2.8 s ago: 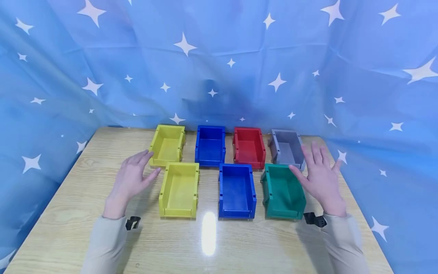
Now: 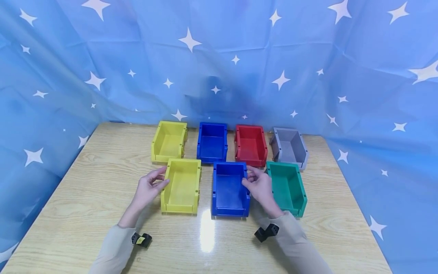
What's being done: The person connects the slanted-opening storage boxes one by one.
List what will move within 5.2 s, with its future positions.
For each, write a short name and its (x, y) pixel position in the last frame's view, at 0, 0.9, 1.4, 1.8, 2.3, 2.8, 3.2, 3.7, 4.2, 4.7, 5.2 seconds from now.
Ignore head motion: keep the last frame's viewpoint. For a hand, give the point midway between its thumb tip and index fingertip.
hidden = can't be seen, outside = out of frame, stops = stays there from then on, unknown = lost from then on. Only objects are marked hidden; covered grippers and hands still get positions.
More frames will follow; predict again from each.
blue storage box: (231, 189) (224, 182) (221, 181) (220, 180) (219, 181) stops
right hand: (250, 173) (246, 166) (243, 165) (241, 163) (241, 164) (242, 165) (242, 165) (240, 164) (240, 165) (201, 169) (183, 167)

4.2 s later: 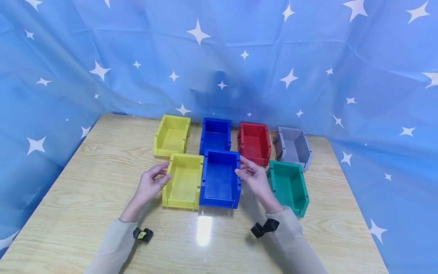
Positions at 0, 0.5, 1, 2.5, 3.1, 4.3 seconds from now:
right hand: (244, 163) (205, 166) (187, 163) (184, 167) (180, 169) (210, 161)

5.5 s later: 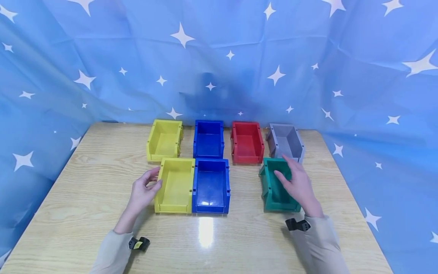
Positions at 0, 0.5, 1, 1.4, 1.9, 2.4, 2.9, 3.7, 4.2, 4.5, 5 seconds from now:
green storage box: (281, 185) (281, 185) (281, 185) (280, 185) (278, 183) (272, 179) (260, 178) (252, 180) stops
right hand: (285, 164) (299, 168) (303, 172) (303, 174) (303, 172) (296, 169) (283, 165) (274, 165) stops

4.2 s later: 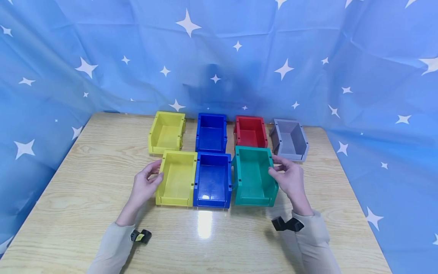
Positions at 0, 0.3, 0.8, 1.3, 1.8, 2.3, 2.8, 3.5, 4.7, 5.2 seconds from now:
right hand: (278, 162) (277, 161) (276, 160) (269, 155) (224, 158) (213, 164) (211, 166) (209, 168) (209, 172) (223, 160)

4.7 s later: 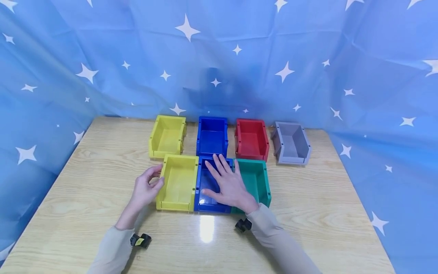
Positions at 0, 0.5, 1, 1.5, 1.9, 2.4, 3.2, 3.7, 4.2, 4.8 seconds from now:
yellow storage box: (177, 183) (177, 183) (178, 184) (178, 184) (178, 184) (178, 184) (172, 182) (165, 183) stops
blue storage box: (214, 184) (214, 184) (214, 184) (214, 184) (214, 184) (214, 184) (208, 185) (201, 185) stops
green storage box: (252, 186) (252, 187) (252, 187) (252, 187) (252, 187) (252, 187) (246, 189) (239, 187) stops
gray storage box: (291, 143) (291, 143) (291, 143) (291, 143) (291, 143) (291, 143) (293, 146) (298, 153) (292, 169) (282, 180)
left hand: (168, 173) (168, 174) (168, 174) (168, 174) (168, 174) (168, 174) (161, 172) (155, 173) stops
right hand: (210, 176) (223, 164) (277, 147) (308, 144) (317, 141) (314, 140) (317, 144) (325, 153) (320, 166) (310, 176)

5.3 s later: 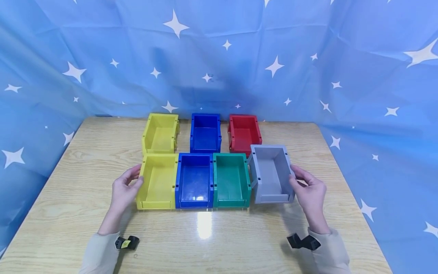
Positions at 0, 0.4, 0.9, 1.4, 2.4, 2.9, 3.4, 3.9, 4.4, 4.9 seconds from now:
right hand: (298, 172) (298, 172) (298, 172) (297, 174) (297, 173) (294, 173) (293, 170) (292, 166) (293, 165) (263, 156)

